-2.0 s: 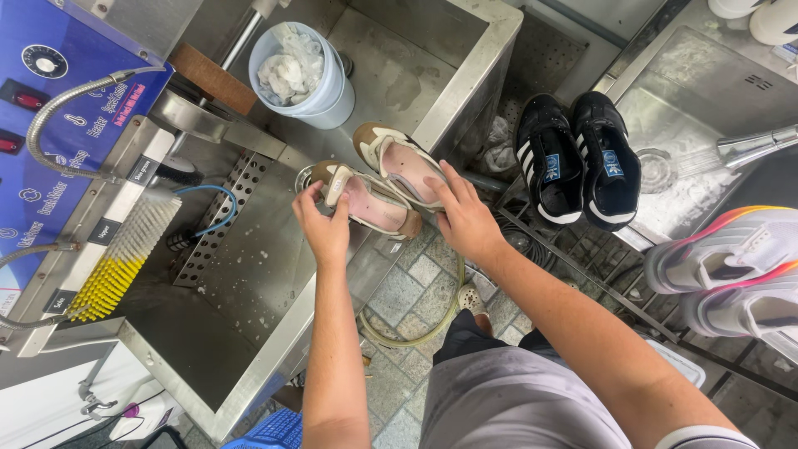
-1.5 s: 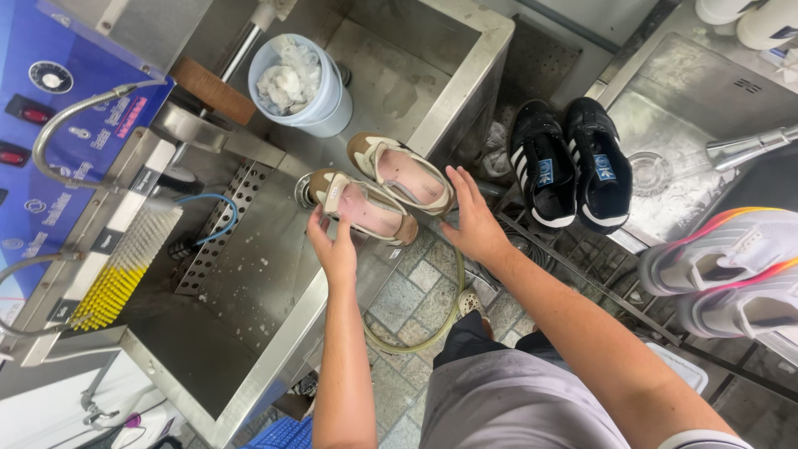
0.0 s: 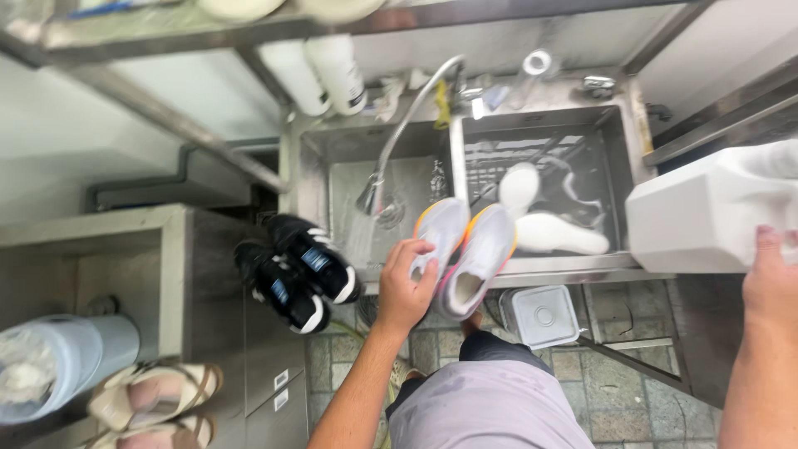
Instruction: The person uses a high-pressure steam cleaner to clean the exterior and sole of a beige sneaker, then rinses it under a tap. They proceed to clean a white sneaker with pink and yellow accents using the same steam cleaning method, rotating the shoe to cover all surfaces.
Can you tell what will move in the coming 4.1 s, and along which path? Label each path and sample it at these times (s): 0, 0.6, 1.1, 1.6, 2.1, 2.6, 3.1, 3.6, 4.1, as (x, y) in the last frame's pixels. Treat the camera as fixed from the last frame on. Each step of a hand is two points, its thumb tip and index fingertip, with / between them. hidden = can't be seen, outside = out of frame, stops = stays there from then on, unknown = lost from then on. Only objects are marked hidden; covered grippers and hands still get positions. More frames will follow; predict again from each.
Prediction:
large white plastic jug: (713, 212) (794, 174) (720, 69) (678, 59) (657, 63) (645, 68) (638, 67) (634, 56) (621, 57)
white jug cap: (783, 160) (748, 136) (654, 65) (618, 52) (603, 56) (569, 79) (538, 113) (506, 149) (482, 275)
white sneaker with pink and yellow accents: (436, 237) (613, 108) stops
flexible chrome faucet spout: (401, 125) (401, 125) (401, 125) (401, 125) (401, 125) (401, 125) (558, 8) outside outside
left hand: (434, 258)/(431, 247) (732, 136)/(789, 94) (681, 74)/(638, 61) (623, 66)/(631, 30) (598, 63)/(607, 41) (585, 61)/(553, 89) (542, 45)/(530, 63) (487, 131)/(508, 137) (455, 269)/(483, 262)
right hand: (777, 240)/(789, 231) outside (720, 79)/(720, 50) (666, 65)/(661, 45) (641, 66)/(635, 48) (628, 72)/(618, 53) (600, 73)/(592, 55) (556, 66)/(546, 55) (532, 68)/(521, 62)

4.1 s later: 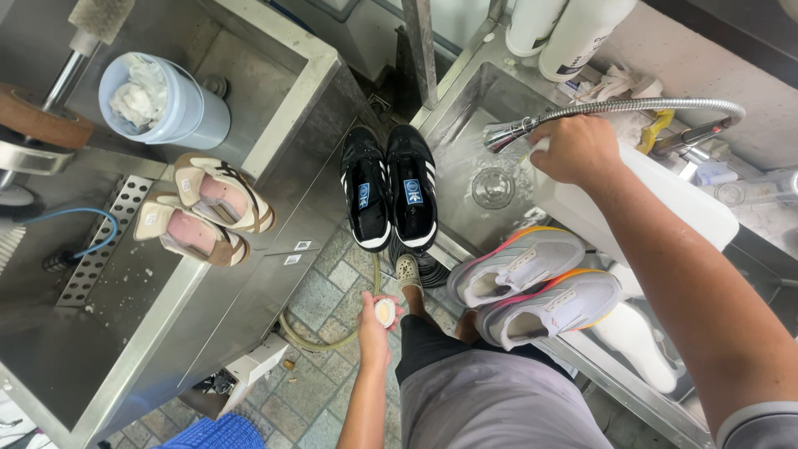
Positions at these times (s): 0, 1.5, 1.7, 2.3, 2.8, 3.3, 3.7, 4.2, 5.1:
large white plastic jug: (630, 202) (625, 206) (624, 207) (616, 198) (613, 197) (635, 214) (637, 210) (624, 205) (642, 221)
white jug cap: (384, 312) (421, 283) (421, 284) (420, 283) stops
left hand: (364, 293)/(395, 301) (406, 264)/(431, 272) (404, 264)/(430, 272) (401, 263)/(430, 270) (399, 265)/(428, 273) stops
right hand: (539, 160)/(536, 146) (515, 169)/(510, 155) (516, 169)/(510, 154) (505, 163)/(500, 152) (501, 165)/(497, 155) (550, 176)/(541, 158) (539, 172)/(534, 157) (531, 169)/(525, 153) (557, 178)/(550, 160)

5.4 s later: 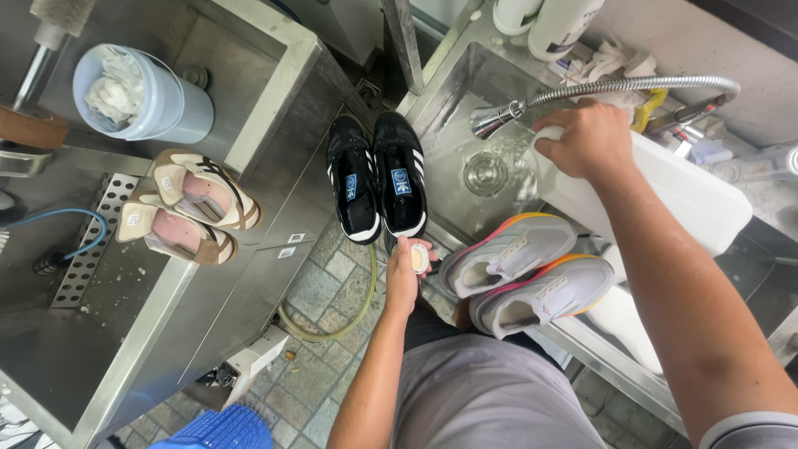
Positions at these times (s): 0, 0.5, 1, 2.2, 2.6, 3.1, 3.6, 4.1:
large white plastic jug: (642, 191) (638, 198) (641, 194) (673, 227) (719, 371) outside outside outside
white jug cap: (419, 258) (419, 260) (419, 258) (432, 260) (679, 309) outside outside hidden
left hand: (400, 239)/(427, 248) (404, 239)/(429, 249) (404, 238)/(430, 249) (424, 237)/(443, 244) (676, 346)/(693, 300) outside/(767, 430) outside outside
right hand: (543, 144)/(539, 127) (549, 151)/(545, 133) (535, 150)/(534, 133) (712, 238)/(716, 208) (750, 418)/(771, 399) outside outside outside

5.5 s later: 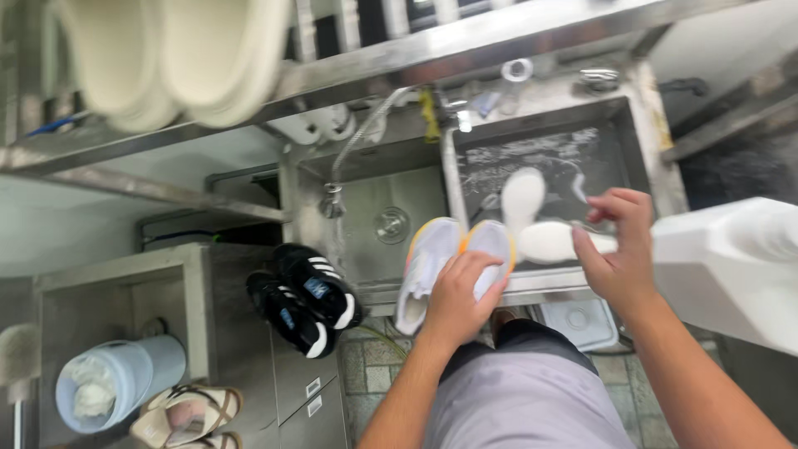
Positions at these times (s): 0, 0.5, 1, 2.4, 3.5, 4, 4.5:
white sneaker with pink and yellow accents: (426, 272) (453, 226) (477, 227) (498, 230) (510, 222) (512, 234) (516, 234)
white sneaker with pink and yellow accents: (484, 259) (490, 217) stops
left hand: (503, 284)/(499, 265) (449, 271)/(426, 251) (466, 266)/(448, 243) (463, 262)/(447, 236) (468, 248)/(448, 231) (465, 265)/(449, 258) (467, 257)/(454, 246)
right hand: (581, 233)/(596, 207) (485, 142)/(483, 131) (441, 183)/(445, 180) (477, 179)/(481, 174) (482, 160)/(483, 155) (474, 169)/(472, 165) (484, 158)/(487, 153)

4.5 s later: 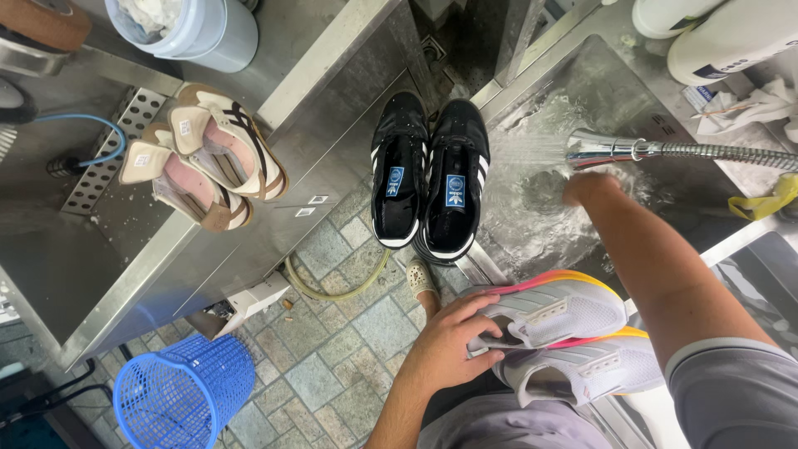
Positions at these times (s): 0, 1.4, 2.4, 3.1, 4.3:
beige sneaker with brown stripes: (187, 181) (187, 181) (213, 251) (563, 296) hidden
beige sneaker with brown stripes: (231, 143) (231, 143) (260, 234) (626, 344) (551, 273)
white sneaker with pink and yellow accents: (546, 313) (536, 308) (531, 345) stops
left hand: (499, 360)/(494, 338) (469, 346)/(493, 340) (235, 243)/(227, 239) (566, 308)/(558, 302) (521, 231)/(510, 224)
right hand: (570, 199)/(577, 192) (534, 223)/(539, 210) outside (729, 357)/(748, 340) (742, 413)/(743, 396)

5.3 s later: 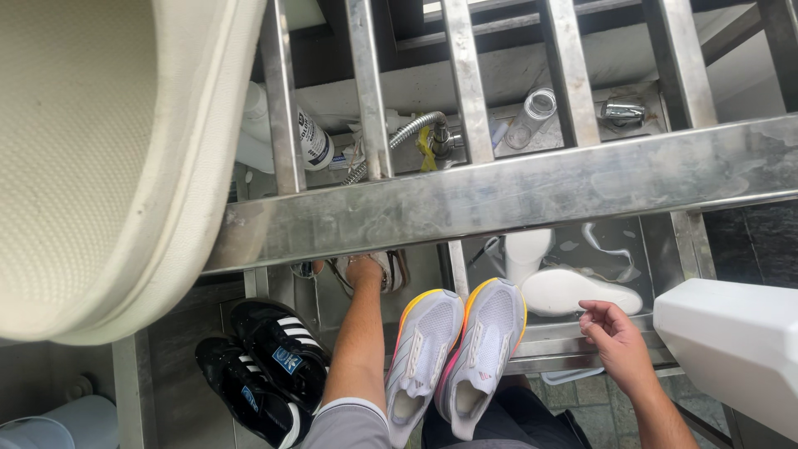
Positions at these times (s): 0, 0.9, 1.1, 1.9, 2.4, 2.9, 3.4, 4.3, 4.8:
beige sneaker with brown stripes: (339, 271) (335, 271) (315, 289) (306, 305) (300, 267) (326, 258) (324, 275) stops
beige sneaker with brown stripes: (388, 269) (389, 263) (390, 262) (352, 249) stops
white sneaker with pink and yellow accents: (423, 362) (423, 362) (423, 362) (423, 362) (423, 362) (423, 362) (423, 362) (395, 380) outside
white sneaker with pink and yellow accents: (481, 354) (481, 354) (481, 354) (481, 354) (481, 354) (481, 354) (481, 354) (484, 356) outside
left hand: (367, 258)/(364, 251) (385, 262)/(344, 257) (378, 271)/(344, 271) (365, 282)/(350, 263) (310, 276)/(291, 256) (343, 271)/(339, 255) (350, 260)/(334, 233) (378, 408)/(369, 374) outside
right hand: (586, 321)/(580, 306) (577, 320)/(570, 303) (565, 318)/(558, 300) (502, 336)/(506, 305) (512, 335)/(513, 308) (506, 332)/(504, 309) (492, 340)/(489, 313) (505, 433)/(527, 380) outside

